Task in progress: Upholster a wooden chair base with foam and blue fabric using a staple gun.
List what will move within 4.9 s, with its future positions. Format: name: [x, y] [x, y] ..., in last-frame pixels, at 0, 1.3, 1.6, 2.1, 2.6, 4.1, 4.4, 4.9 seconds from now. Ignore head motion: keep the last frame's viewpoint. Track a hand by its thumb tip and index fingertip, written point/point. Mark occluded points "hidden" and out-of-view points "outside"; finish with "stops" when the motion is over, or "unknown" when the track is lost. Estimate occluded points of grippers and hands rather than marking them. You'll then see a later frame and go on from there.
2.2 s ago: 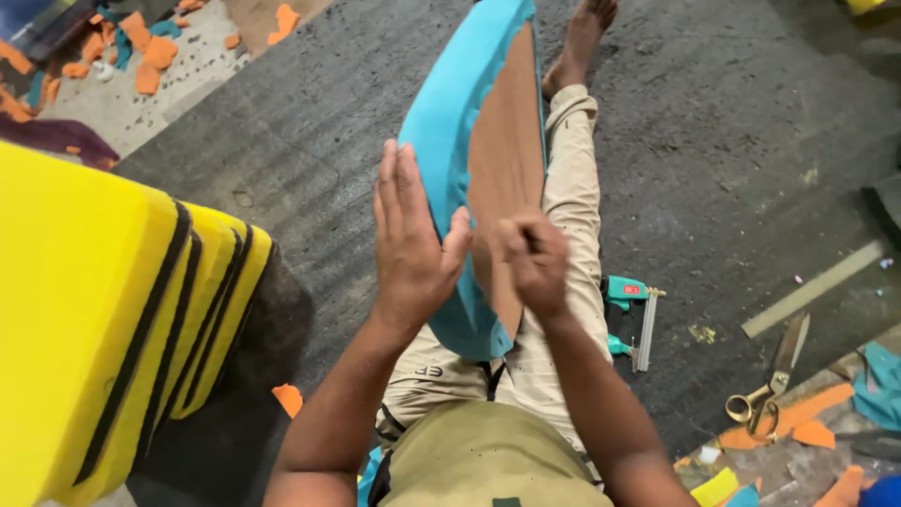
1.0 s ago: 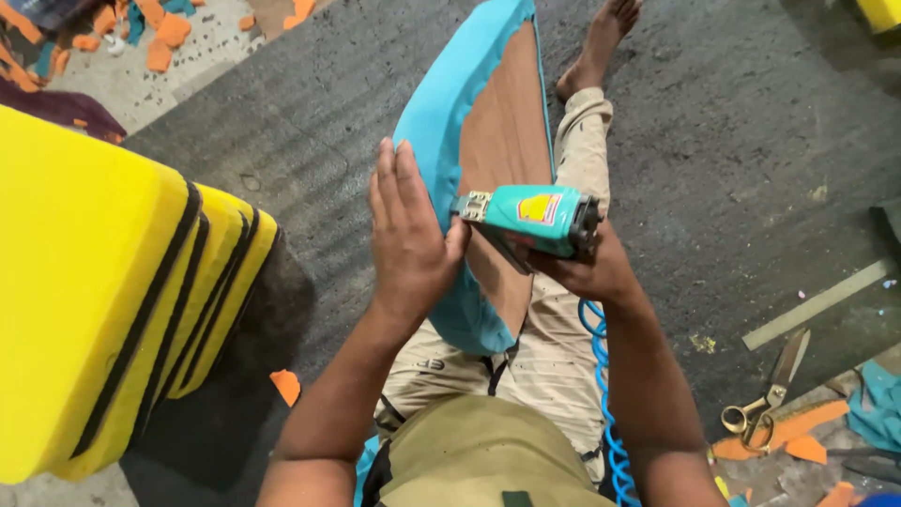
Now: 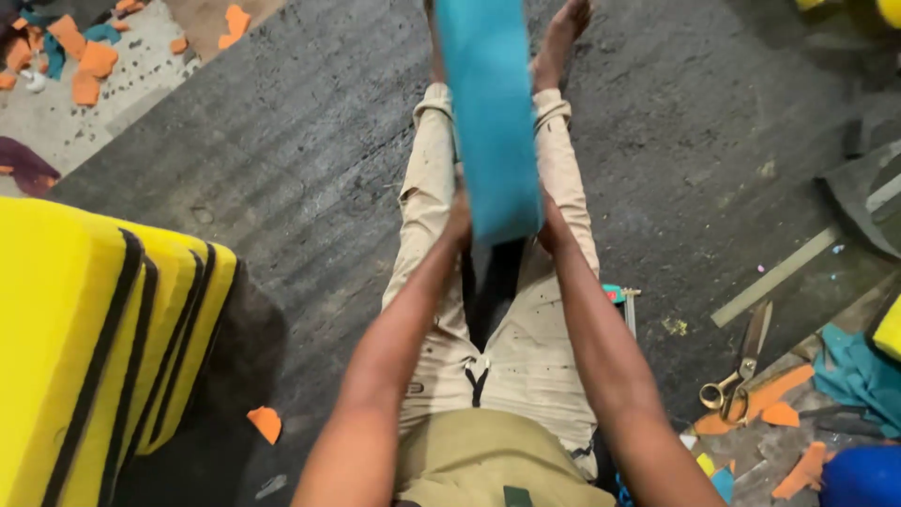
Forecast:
wooden chair seat covered in blue fabric: [490, 106] [514, 197] [520, 208] [545, 210] [524, 209] [446, 232] [420, 214] [445, 225]
teal pneumatic staple gun: [617, 306] [617, 306] [617, 306] [617, 306] [617, 306] [617, 306] [617, 306] [639, 291]
left hand: [468, 166]/[464, 139] [493, 231]/[497, 171] [531, 235]/[521, 181] [547, 237]/[539, 184] [508, 189]/[497, 139] [443, 211]/[401, 154] [397, 204]/[341, 144] [436, 211]/[383, 147]
right hand: [531, 191]/[527, 153] [562, 221]/[582, 238] [581, 228]/[607, 244] [628, 191]/[630, 172] [584, 179]/[584, 197] [465, 207]/[467, 222] [565, 251]/[567, 252] [618, 297]/[630, 310]

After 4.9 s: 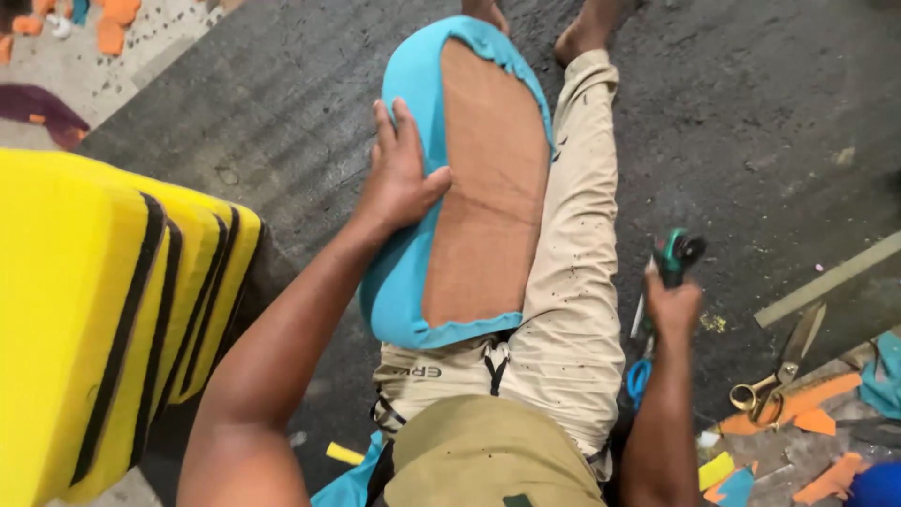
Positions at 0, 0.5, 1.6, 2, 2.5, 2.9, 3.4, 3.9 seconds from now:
wooden chair seat covered in blue fabric: [458, 190] [461, 186] [455, 173] [467, 176] [472, 186] [483, 180] [540, 186] [460, 179]
teal pneumatic staple gun: [670, 270] [505, 167] [579, 335] stops
left hand: [448, 173]/[391, 99] [448, 178]/[396, 96] [386, 252]/[401, 188] [433, 247]/[413, 175] [445, 266]/[418, 185] [476, 267]/[440, 184] [480, 270]/[472, 174] [427, 247]/[406, 189]
right hand: [647, 269]/[659, 283] [508, 207]/[503, 186] [450, 265]/[467, 288] [465, 269]/[472, 254] [482, 270]/[481, 253] [513, 275]/[520, 281] [579, 271]/[586, 282] [489, 260]/[515, 244]

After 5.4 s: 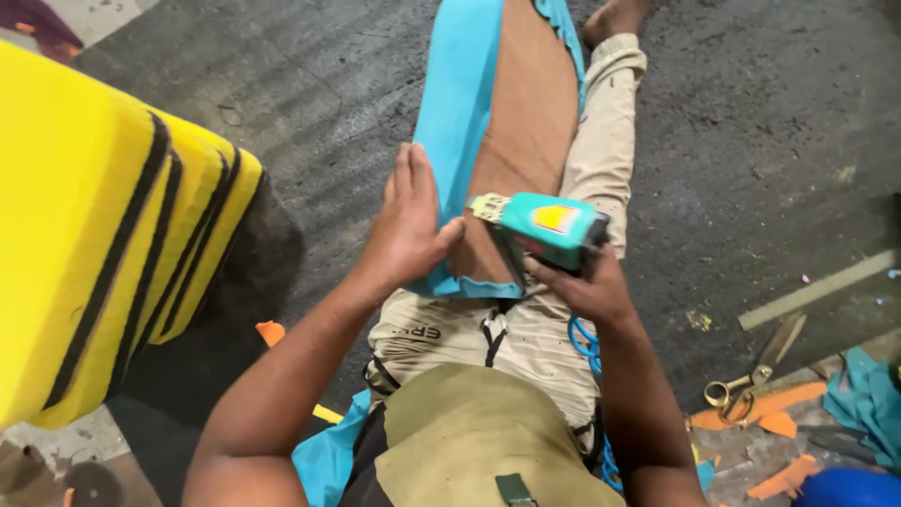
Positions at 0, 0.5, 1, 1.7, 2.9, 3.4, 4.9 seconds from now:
teal pneumatic staple gun: [543, 232] [640, 252] [646, 301] [646, 301] [646, 301] [646, 301] [528, 228]
left hand: [460, 223]/[411, 144] [468, 216]/[407, 136] [391, 247]/[429, 148] [471, 266]/[434, 192] [436, 223]/[436, 216] [442, 207]/[421, 164] [466, 192]/[407, 150]
right hand: [538, 260]/[548, 232] [612, 273]/[626, 250] [580, 258]/[590, 236] [487, 240]/[496, 255] [443, 222]/[447, 213] [507, 229]/[505, 216] [531, 261]/[531, 230]

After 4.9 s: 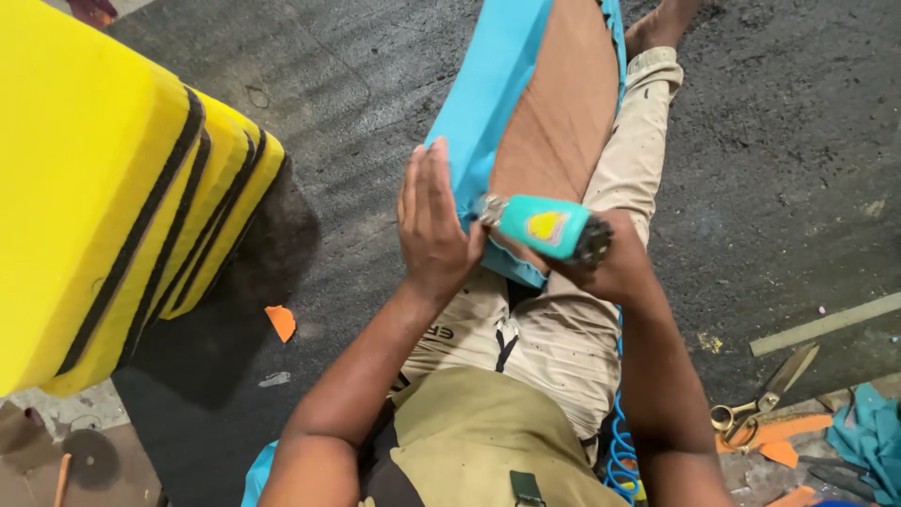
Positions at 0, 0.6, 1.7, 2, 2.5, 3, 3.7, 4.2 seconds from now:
wooden chair seat covered in blue fabric: [524, 127] [522, 126] [547, 143] [582, 176] [606, 181] [561, 163] [565, 163] [534, 148]
teal pneumatic staple gun: [542, 232] [580, 243] [657, 340] [687, 366] stops
left hand: [482, 192]/[428, 145] [485, 208]/[430, 167] [532, 206]/[486, 91] [594, 240]/[539, 123] [644, 243]/[599, 121] [622, 8]/outside outside outside
right hand: [540, 266]/[543, 235] [563, 250]/[573, 230] [658, 313]/[672, 313] [677, 59]/[677, 114] [695, 33]/[697, 41] [673, 8]/[675, 20] outside outside

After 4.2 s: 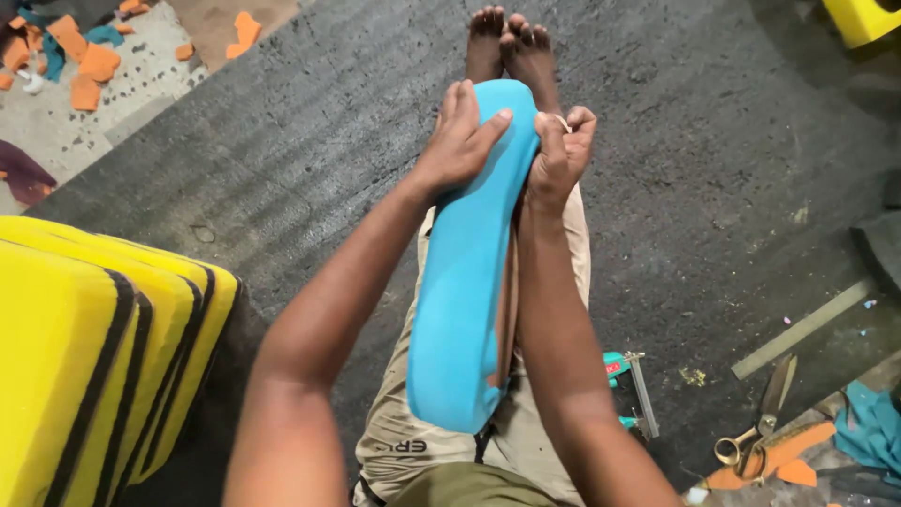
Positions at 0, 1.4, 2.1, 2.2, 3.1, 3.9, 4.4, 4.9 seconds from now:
wooden chair seat covered in blue fabric: [472, 261] [467, 258] [492, 268] [517, 275] [550, 335] [529, 329] [513, 326] [494, 292]
teal pneumatic staple gun: [622, 386] [601, 184] [677, 271] [683, 316] [671, 386] stops
left hand: [503, 113]/[466, 78] [504, 139]/[465, 93] [515, 132]/[486, 76] [527, 149]/[506, 72] [557, 327]/[505, 211] [537, 299]/[521, 293] [490, 279]/[489, 258] [437, 264]/[402, 183]
right hand: [546, 117]/[571, 117] [576, 208]/[591, 170] [650, 289]/[667, 274] [658, 333]/[695, 311] [586, 260]/[577, 289] [527, 254]/[519, 274] [503, 280]/[499, 283] [609, 304]/[605, 290]

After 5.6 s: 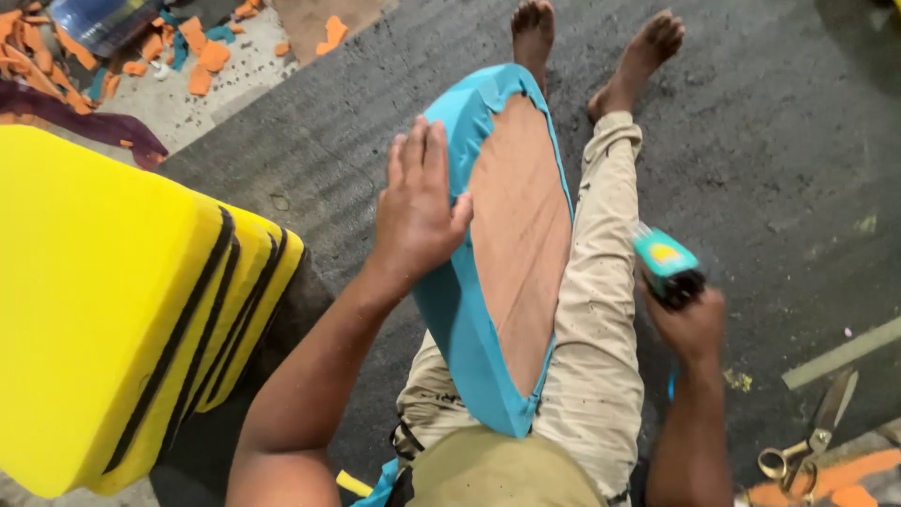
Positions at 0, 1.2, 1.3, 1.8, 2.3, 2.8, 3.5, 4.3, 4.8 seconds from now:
wooden chair seat covered in blue fabric: [497, 246] [488, 250] [484, 240] [487, 261] [488, 246] [711, 321] [604, 269] [552, 259] [604, 138]
teal pneumatic staple gun: [666, 268] [564, 233] [555, 226] [525, 231] [703, 272] [696, 410] stops
left hand: [467, 197]/[430, 120] [448, 224]/[401, 162] [452, 219]/[390, 159] [459, 227]/[388, 165] [479, 274]/[387, 186] [601, 374]/[609, 318] [515, 290]/[504, 270] [458, 253]/[456, 243] [473, 210]/[443, 150]
right hand: [641, 286]/[655, 273] [557, 256]/[561, 221] [545, 257]/[548, 223] [524, 252]/[517, 235] [673, 285]/[690, 280] [897, 451]/[872, 394] [758, 312]/[769, 270] [669, 264]/[662, 247] [742, 203]/[785, 140]

